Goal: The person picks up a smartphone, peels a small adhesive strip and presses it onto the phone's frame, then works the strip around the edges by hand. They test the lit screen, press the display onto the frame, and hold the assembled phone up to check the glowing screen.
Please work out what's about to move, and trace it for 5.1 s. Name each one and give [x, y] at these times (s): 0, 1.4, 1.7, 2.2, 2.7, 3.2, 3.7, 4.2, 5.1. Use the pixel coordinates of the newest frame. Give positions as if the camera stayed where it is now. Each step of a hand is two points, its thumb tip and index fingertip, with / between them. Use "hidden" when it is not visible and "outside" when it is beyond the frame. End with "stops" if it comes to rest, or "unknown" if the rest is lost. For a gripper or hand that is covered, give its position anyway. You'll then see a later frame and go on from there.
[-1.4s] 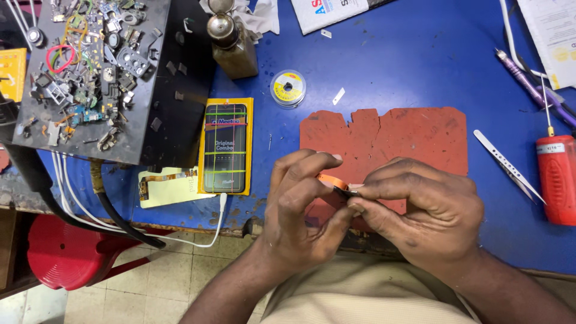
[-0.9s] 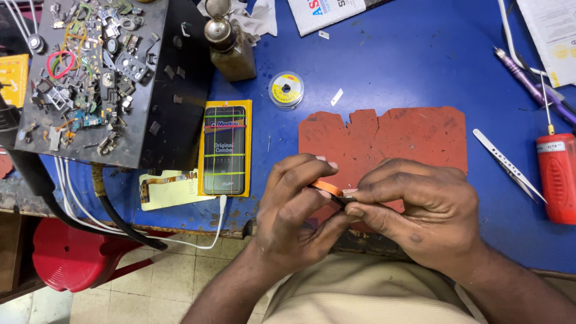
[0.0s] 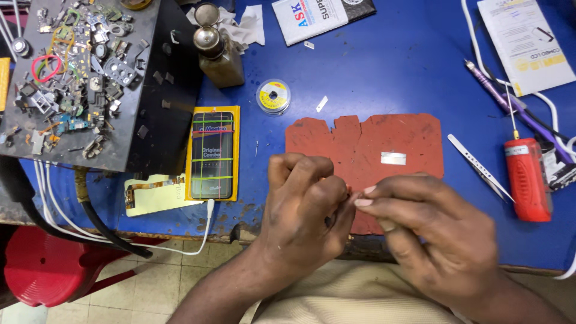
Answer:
orange-framed smartphone: [342, 200] [369, 177] [369, 176] [366, 176] [381, 180] [341, 171] [288, 164] [298, 163] [292, 157]
small silver razor blade: [393, 158] [393, 158] [393, 158] [393, 158] [393, 158] [393, 158] [389, 161] [331, 159] [312, 154]
left hand: [352, 195]/[342, 185] [384, 181]/[350, 164] [383, 177]/[353, 162] [378, 177]/[355, 162] [388, 192]/[362, 172] [369, 167]/[321, 152] [308, 157]/[264, 138] [286, 151]/[271, 137] [288, 156]/[277, 144]
right hand: [380, 213]/[372, 202] [393, 186]/[387, 176] [386, 186]/[384, 173] [377, 182]/[373, 172] [395, 203]/[379, 184] [403, 193]/[390, 182] [394, 169]/[402, 156] [338, 170]/[351, 158] [315, 162]/[330, 166]

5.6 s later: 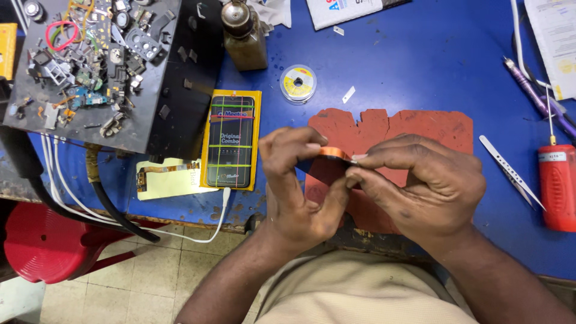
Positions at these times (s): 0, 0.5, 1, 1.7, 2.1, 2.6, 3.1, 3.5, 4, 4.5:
orange-framed smartphone: [333, 162] [329, 173] [345, 175] [361, 181] [374, 184] [398, 184] [405, 176] stops
small silver razor blade: [355, 160] [352, 174] [359, 174] [398, 158] stops
left hand: [344, 174]/[311, 148] [351, 183]/[326, 174] [360, 191]/[335, 163] [367, 190]/[357, 166] [376, 188]/[370, 167] [394, 193]/[388, 180] [410, 179]/[395, 164] [409, 175]/[394, 165] [408, 173]/[392, 166] [406, 180]/[395, 162]
right hand: [352, 170]/[369, 157] [357, 186]/[363, 172] [371, 186]/[375, 172] [394, 201]/[384, 182] [394, 217]/[387, 186] [415, 194]/[416, 184] [426, 183]/[427, 175] [421, 181]/[422, 170] [412, 178]/[417, 170] [414, 182]/[410, 170]

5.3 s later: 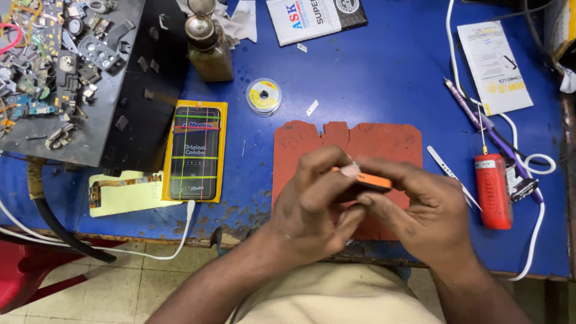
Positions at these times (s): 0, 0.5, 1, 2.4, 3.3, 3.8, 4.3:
orange-framed smartphone: [364, 182] [374, 181] [365, 194] [356, 244] [344, 204] [346, 185] [330, 182]
left hand: [365, 203]/[351, 167] [330, 200]/[329, 178] [330, 211]/[323, 186] [320, 188]/[341, 199] [316, 93]/[372, 142] [301, 101]/[373, 123] [270, 108]/[332, 114]
right hand: [368, 196]/[372, 167] [420, 183]/[415, 161] [416, 199]/[412, 176] [393, 284]/[370, 221] [359, 258]/[339, 194] [358, 239]/[342, 187] [358, 237]/[348, 181]

